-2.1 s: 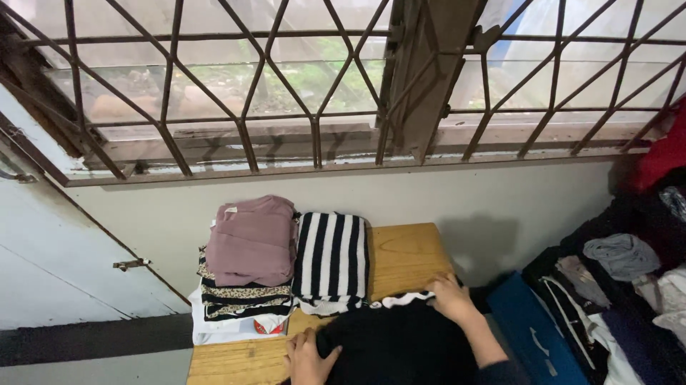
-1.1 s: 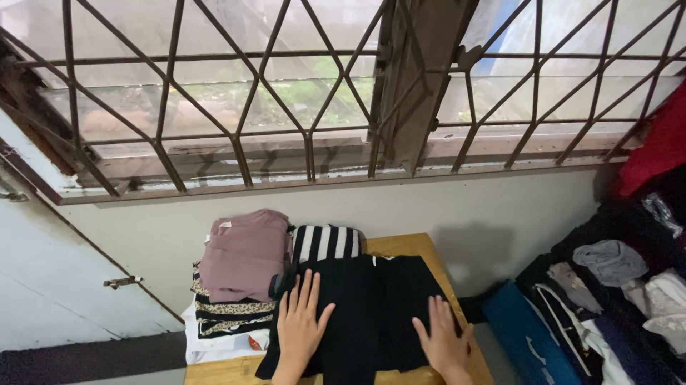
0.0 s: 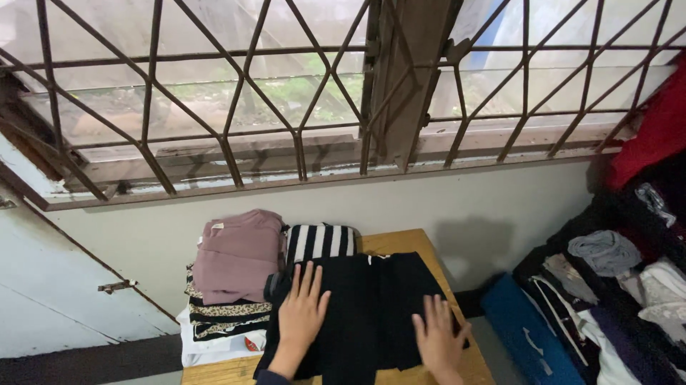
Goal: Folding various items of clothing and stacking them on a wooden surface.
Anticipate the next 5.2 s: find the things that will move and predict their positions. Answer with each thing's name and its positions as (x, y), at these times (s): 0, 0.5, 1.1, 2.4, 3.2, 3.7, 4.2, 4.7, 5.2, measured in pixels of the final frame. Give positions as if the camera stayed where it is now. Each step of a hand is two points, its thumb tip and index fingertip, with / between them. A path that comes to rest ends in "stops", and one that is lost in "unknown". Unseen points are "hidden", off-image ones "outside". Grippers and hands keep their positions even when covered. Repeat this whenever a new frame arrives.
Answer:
black FORZA T-shirt: (364, 312) (364, 312) (360, 320) (308, 335) (396, 314) (414, 324) (406, 331) stops
left hand: (330, 294)/(320, 266) (337, 305)/(320, 273) (343, 318)/(335, 285) (273, 311)/(269, 294) (376, 301)/(380, 262) (357, 353)/(373, 339) (388, 364)/(373, 333) (391, 356)/(372, 325) (389, 343)/(374, 313)
right hand: (413, 316)/(425, 297) (403, 310)/(418, 293) (422, 302)/(440, 306) (343, 303)/(353, 293) (409, 298)/(397, 266) (415, 382)/(395, 348) (427, 348)/(437, 331) (419, 339)/(432, 308) (409, 320)/(415, 297)

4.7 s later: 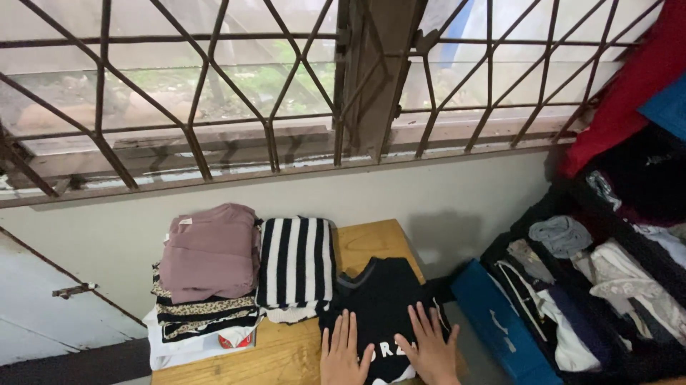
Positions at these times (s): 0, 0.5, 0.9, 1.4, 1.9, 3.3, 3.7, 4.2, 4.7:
black FORZA T-shirt: (384, 319) (384, 319) (384, 319) (384, 319) (384, 319) (384, 319) (384, 319) (390, 320) (401, 315)
left hand: (370, 343)/(350, 313) (367, 330)/(353, 302) (367, 330)/(351, 302) (367, 333)/(352, 305) (364, 329)/(349, 303) (359, 339)/(341, 308) (361, 337)/(344, 309) (372, 344)/(349, 316) (406, 353)/(400, 323)
right hand: (396, 324)/(408, 294) (386, 306)/(392, 284) (363, 299)/(366, 275) (359, 290)/(365, 265) (370, 308)/(377, 284) (385, 303)/(394, 282) (363, 292)/(368, 273) (391, 351)/(414, 331) (407, 335)/(420, 313)

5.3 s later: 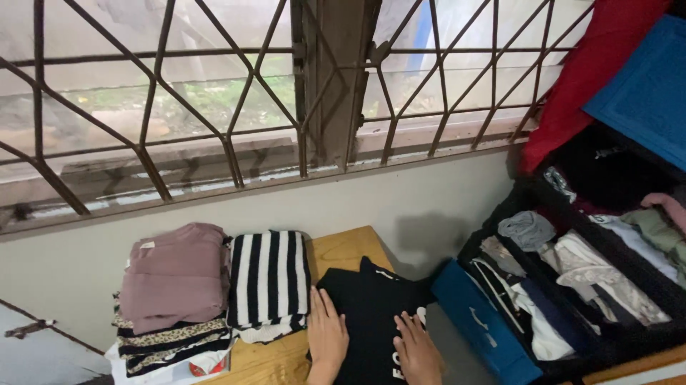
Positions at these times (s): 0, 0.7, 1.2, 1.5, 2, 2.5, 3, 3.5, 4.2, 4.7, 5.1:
black FORZA T-shirt: (371, 325) (376, 329) (379, 324) (367, 322) (367, 311) (346, 267) (341, 252) (349, 293) stops
left hand: (339, 316)/(325, 290) (362, 316)/(342, 301) (355, 310)/(338, 295) (356, 331)/(347, 302) (369, 343)/(355, 318) (354, 295)/(338, 276) (346, 277)/(330, 260) (349, 291)/(335, 270) (280, 306)/(262, 280) (276, 309)/(261, 284) (269, 298)/(254, 275)
right hand: (396, 332)/(397, 317) (404, 320)/(423, 325) (406, 308)/(412, 299) (389, 320)/(409, 300) (375, 345)/(387, 321) (360, 296)/(367, 270) (360, 271)/(370, 251) (354, 267)/(364, 250) (301, 267)/(318, 259) (283, 274)/(307, 268) (278, 286)/(299, 264)

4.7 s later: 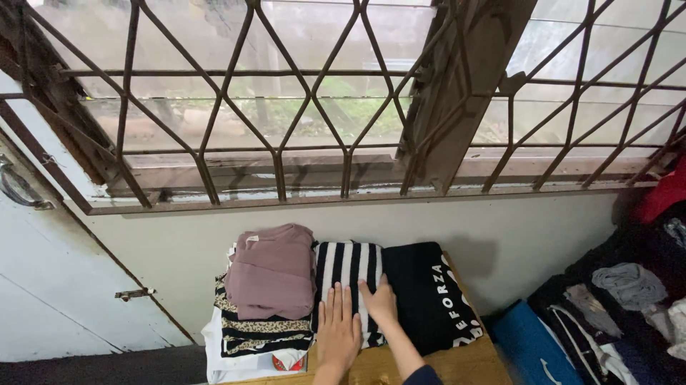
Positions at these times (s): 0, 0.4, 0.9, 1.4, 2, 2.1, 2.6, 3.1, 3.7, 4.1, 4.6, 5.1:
black and white striped garment: (349, 291) (350, 287) (359, 275) (415, 271) (422, 276) stops
black LIBERATED T-shirt: hidden hidden hidden (351, 296) (351, 296) (351, 296) (351, 296) (351, 296) (351, 296) (351, 296) (350, 301) (355, 331)
left hand: (356, 314)/(345, 286) (352, 302)/(340, 277) (360, 293)/(345, 272) (417, 284)/(399, 262) (429, 282)/(410, 256) (429, 275)/(412, 250) (416, 265)/(406, 243) (419, 267)/(404, 244) (421, 274)/(403, 251) (413, 287)/(402, 263) (352, 308)/(344, 288) (359, 345)/(350, 321)
right hand: (360, 280)/(380, 278) (359, 292)/(380, 274) (378, 280)/(381, 254) (439, 273)/(448, 253) (449, 276)/(460, 259) (450, 272)/(461, 253) (440, 260)/(453, 246) (442, 265)/(452, 248) (436, 264)/(452, 246) (426, 269)/(434, 250) (357, 303)/(362, 287) (364, 342)/(367, 322)

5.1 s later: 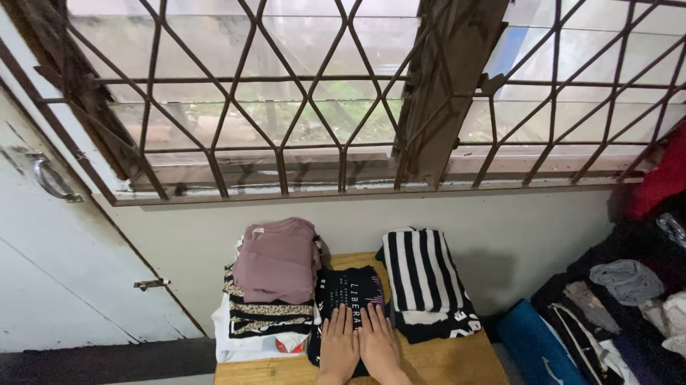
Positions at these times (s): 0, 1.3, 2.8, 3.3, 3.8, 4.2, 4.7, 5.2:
black LIBERATED T-shirt: (352, 317) (362, 372) (426, 260) stops
left hand: (356, 330)/(348, 308) (345, 367)/(326, 343) (420, 254)/(415, 233) (409, 248)/(395, 231) (419, 264)/(408, 243) (415, 249)/(411, 225) (408, 246)/(397, 226) (407, 254)/(388, 238)
right hand: (360, 327)/(364, 309) (372, 368)/(380, 340) (428, 251)/(431, 232) (441, 248)/(450, 237) (433, 264)/(447, 251) (427, 243)/(432, 227) (439, 244)/(446, 234) (439, 259)/(440, 248)

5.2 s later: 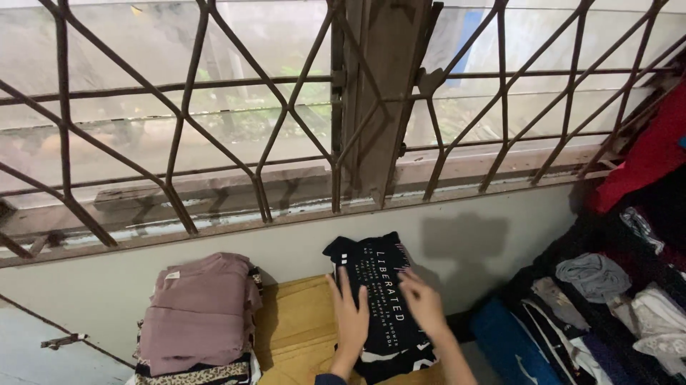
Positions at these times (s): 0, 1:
left hand: (362, 287)/(340, 268) (372, 275)/(360, 252)
right hand: (401, 285)/(402, 270) (382, 268)/(391, 247)

